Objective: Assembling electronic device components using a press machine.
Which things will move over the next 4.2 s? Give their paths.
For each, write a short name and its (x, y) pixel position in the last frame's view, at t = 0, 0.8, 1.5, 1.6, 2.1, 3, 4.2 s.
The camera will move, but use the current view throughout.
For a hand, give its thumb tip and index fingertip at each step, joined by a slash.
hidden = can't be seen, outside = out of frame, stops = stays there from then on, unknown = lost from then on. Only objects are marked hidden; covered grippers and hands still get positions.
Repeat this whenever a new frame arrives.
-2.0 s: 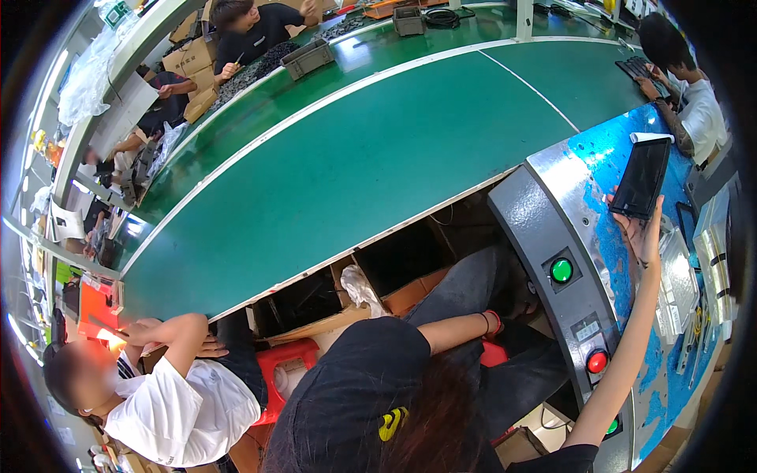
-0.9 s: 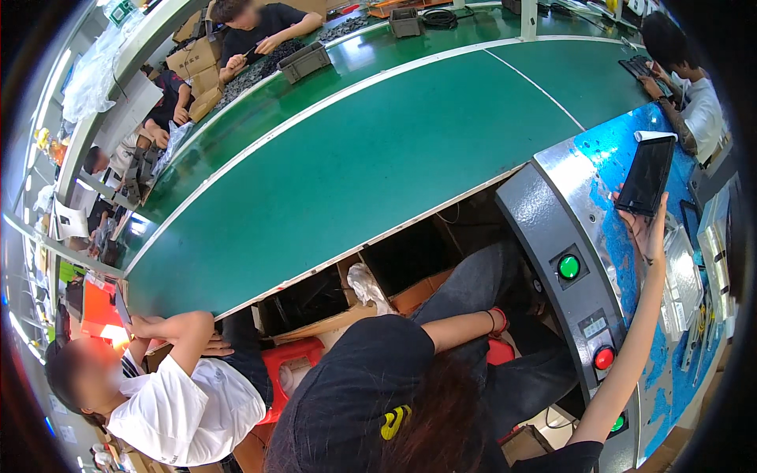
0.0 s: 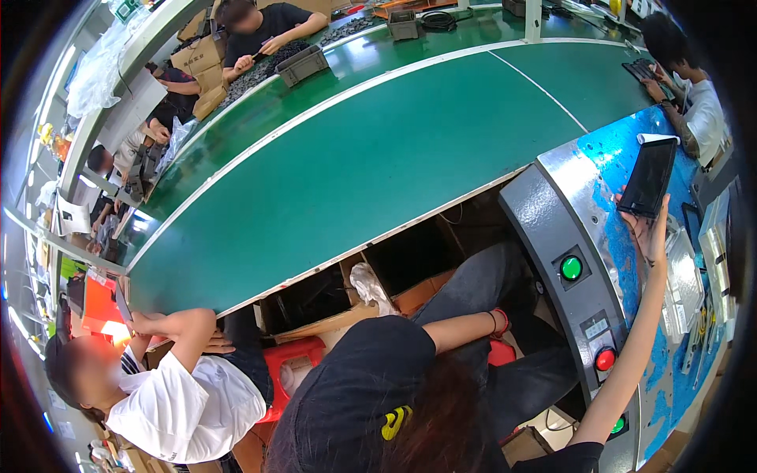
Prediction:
black plastic back cover: (648, 179) (648, 177) (649, 178) (649, 177) (647, 178) (657, 181) (641, 224)
black tablet body with cable: hidden hidden (560, 79) (560, 79) (560, 79) (529, 84) (626, 257)
left hand: (494, 335)/(498, 331) (494, 335)/(498, 330) (498, 337)/(502, 330) (500, 337)/(504, 330) (518, 331)/(513, 322) (510, 106)/(527, 63) (601, 219)/(653, 183)
right hand: (665, 194)/(632, 181) (665, 193)/(631, 182) (665, 193)/(632, 182) (665, 195)/(631, 183) (662, 198)/(629, 185) (678, 221)/(642, 185) (636, 266)/(654, 219)

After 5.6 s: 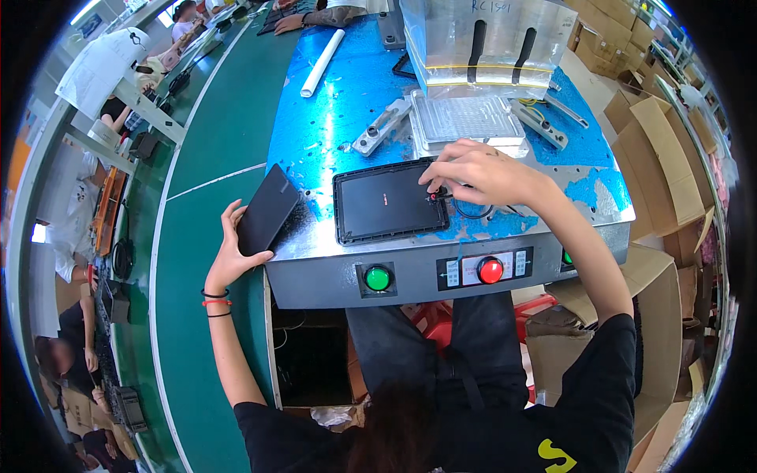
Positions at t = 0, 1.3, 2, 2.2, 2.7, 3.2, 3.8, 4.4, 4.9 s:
black plastic back cover: (267, 210) (395, 199) (388, 201) (387, 204) (391, 206) (392, 213) (501, 172) (505, 198) (541, 123)
left hand: (272, 256)/(238, 198) (376, 248)/(372, 162) (363, 252)/(372, 158) (368, 259)/(373, 168) (367, 254)/(374, 167) (372, 264)/(380, 175) (470, 220)/(482, 136) (483, 245)/(495, 163) (523, 167)/(520, 99)
right hand: (454, 187)/(431, 180) (428, 238)/(402, 163) (414, 237)/(392, 166) (421, 244)/(396, 176) (421, 241)/(394, 177) (432, 250)/(393, 186) (524, 212)/(505, 141) (522, 244)/(504, 168) (568, 155)/(567, 109)

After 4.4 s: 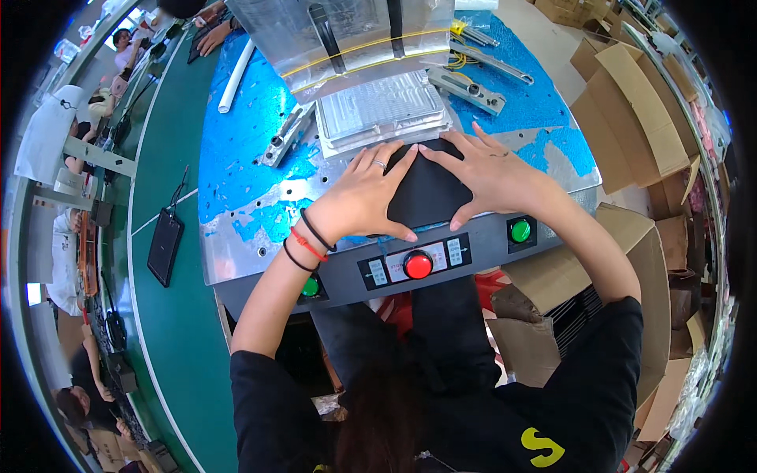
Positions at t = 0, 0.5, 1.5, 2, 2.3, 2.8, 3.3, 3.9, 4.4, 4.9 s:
black plastic back cover: (428, 184) (460, 92) (374, 104) stops
black tablet body with cable: (164, 246) (164, 246) (164, 246) (164, 246) (164, 244) (196, 213) (260, 225) (234, 246) (251, 250) (263, 252)
black plastic back cover: hidden hidden hidden hidden hidden hidden (564, 310) (378, 308) (241, 242) (257, 223)
left hand: (411, 238)/(414, 147) (446, 145)/(434, 68) (317, 290)/(314, 222) (175, 263)/(134, 237) (166, 264)/(137, 237) (191, 266)/(150, 182) (241, 269)/(209, 187) (331, 317)/(334, 256) (244, 288)/(199, 213) (255, 266)/(224, 198)
right hand: (458, 230)/(427, 149) (502, 123)/(496, 69) (517, 233)/(502, 169) (642, 255)/(656, 239) (612, 304)/(614, 294) (529, 292)/(534, 271) (594, 317)/(593, 308) (388, 257)/(376, 239) (277, 262)/(228, 193) (300, 249)/(256, 184)

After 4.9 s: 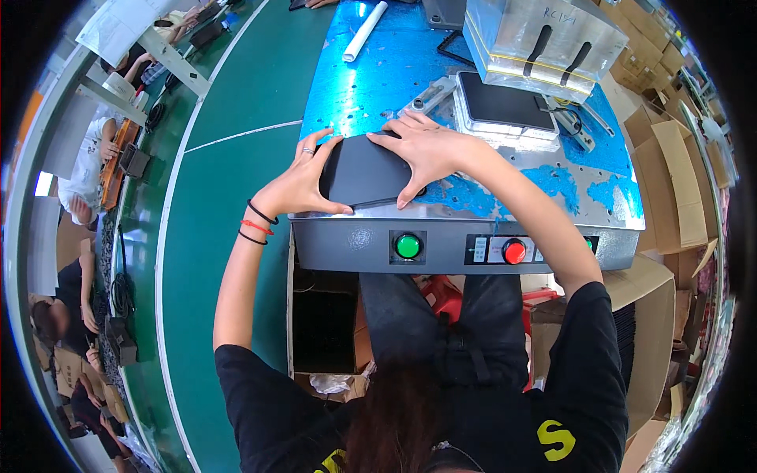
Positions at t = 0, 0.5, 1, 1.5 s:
black tablet body with cable: (374, 199) (384, 214) (386, 208) (388, 203)
black plastic back cover: (367, 170) (380, 183) (385, 186) (385, 169)
left hand: (347, 213)/(336, 136) (360, 229)/(356, 145) (363, 236)/(357, 147) (359, 214)/(361, 122)
right hand: (407, 208)/(375, 134) (425, 219)/(392, 147) (426, 222)/(392, 149) (423, 207)/(395, 133)

